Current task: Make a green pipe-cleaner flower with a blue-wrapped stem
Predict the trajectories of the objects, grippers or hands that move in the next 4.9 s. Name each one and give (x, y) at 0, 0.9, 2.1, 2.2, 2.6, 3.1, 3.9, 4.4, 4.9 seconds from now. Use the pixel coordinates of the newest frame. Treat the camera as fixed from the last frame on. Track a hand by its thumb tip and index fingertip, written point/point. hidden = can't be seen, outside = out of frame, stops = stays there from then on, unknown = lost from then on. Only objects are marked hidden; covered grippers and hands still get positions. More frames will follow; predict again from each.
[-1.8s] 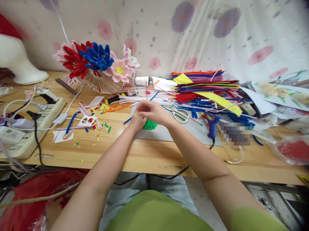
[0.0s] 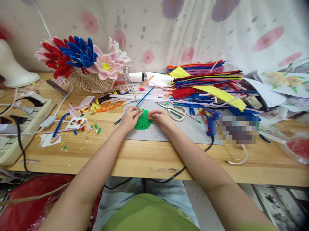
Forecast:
right hand: (151, 115)/(150, 113) (146, 114)/(146, 108) (146, 116)/(150, 111) (146, 116)/(150, 111) (147, 117)/(147, 113) (147, 117)/(147, 113) (147, 116)/(152, 114) (143, 118)/(145, 115) (150, 116)/(151, 112)

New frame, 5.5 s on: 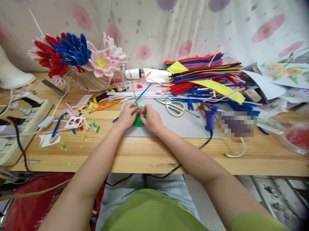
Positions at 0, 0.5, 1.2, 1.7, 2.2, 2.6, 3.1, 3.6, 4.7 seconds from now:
green pipe-cleaner disc with wire stem: (139, 119) (140, 118) (140, 118) (140, 119) (139, 119) (139, 120) (140, 116) (141, 116) (135, 112)
left hand: (140, 111)/(140, 113) (140, 111)/(141, 112) (140, 111)/(141, 112) (140, 111)/(142, 112) (140, 111)/(141, 112) (140, 111)/(141, 112) (138, 108)/(141, 108) (138, 109)/(138, 104) (129, 107)/(130, 104)
right hand: (143, 114)/(142, 112) (145, 114)/(146, 110) (146, 114)/(147, 111) (145, 115)/(145, 112) (144, 115)/(144, 112) (144, 115)/(142, 112) (156, 106)/(157, 105) (157, 105)/(157, 101) (144, 110)/(141, 106)

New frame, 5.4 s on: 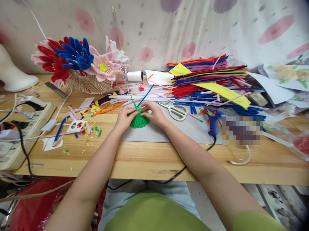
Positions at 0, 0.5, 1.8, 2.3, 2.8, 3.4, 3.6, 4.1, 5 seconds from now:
white-handled scissors: (174, 111) (174, 111) (174, 111) (174, 111) (174, 111) (174, 111) (169, 109) (172, 110) (157, 117)
left hand: (138, 112)/(138, 111) (138, 112)/(139, 112) (138, 112)/(138, 112) (139, 116)/(139, 112) (136, 115)/(138, 112) (128, 106)/(133, 100) (134, 108)/(137, 103) (136, 108)/(138, 111) (129, 106)/(132, 109)
right hand: (142, 114)/(140, 107) (142, 115)/(139, 109) (141, 115)/(139, 109) (141, 115)/(140, 109) (141, 115)/(140, 108) (153, 105)/(151, 102) (171, 106)/(170, 106) (177, 114)/(178, 109) (159, 121)/(161, 116)

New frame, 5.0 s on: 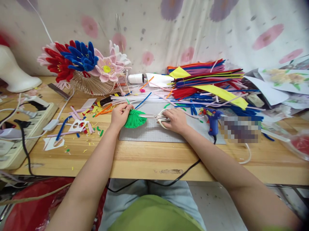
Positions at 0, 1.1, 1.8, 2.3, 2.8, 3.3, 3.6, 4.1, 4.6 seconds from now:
white-handled scissors: (158, 117) (157, 117) (157, 117) (157, 117) (157, 117) (157, 116) (156, 117) (160, 114) (169, 110)
left hand: (131, 106)/(134, 109) (133, 107)/(135, 111) (133, 108)/(136, 111) (135, 109)/(137, 112) (136, 110)/(138, 113) (136, 110)/(138, 113) (137, 110)/(138, 113) (136, 110)/(138, 113) (136, 110)/(137, 110)
right hand: (160, 121)/(162, 116) (158, 120)/(161, 117) (158, 120)/(160, 117) (159, 120)/(160, 116) (160, 118)/(162, 117) (161, 119)/(161, 116) (159, 118)/(161, 116) (163, 116)/(164, 115) (170, 113)/(170, 109)

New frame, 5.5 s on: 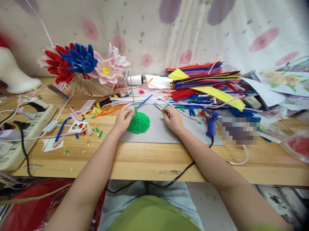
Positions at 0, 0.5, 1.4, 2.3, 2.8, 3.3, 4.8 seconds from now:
white-handled scissors: (163, 110) (163, 110) (163, 110) (163, 110) (163, 110) (163, 110) (169, 116)
left hand: (134, 111)/(136, 112) (109, 104)/(113, 106) (101, 103)/(108, 112) (137, 128)/(134, 128) (122, 110)/(116, 110) (117, 79)/(116, 85) (123, 119)/(118, 119)
right hand: (164, 113)/(161, 112) (138, 114)/(139, 116) (175, 94)/(177, 103) (146, 108)/(152, 112) (144, 100)/(151, 98) (141, 86)/(144, 84) (164, 114)/(165, 112)

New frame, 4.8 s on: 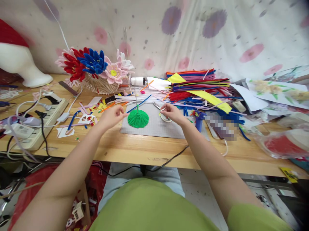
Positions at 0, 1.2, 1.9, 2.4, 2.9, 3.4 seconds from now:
left hand: (126, 114)/(122, 114) (104, 85)/(108, 90) (134, 107)/(134, 109) (139, 109)/(136, 105) (112, 96)/(115, 103) (111, 109)/(107, 102)
right hand: (160, 112)/(161, 110) (167, 116)/(170, 112) (164, 115)/(166, 113) (158, 119)/(164, 115) (162, 115)/(168, 112) (157, 112)/(158, 107)

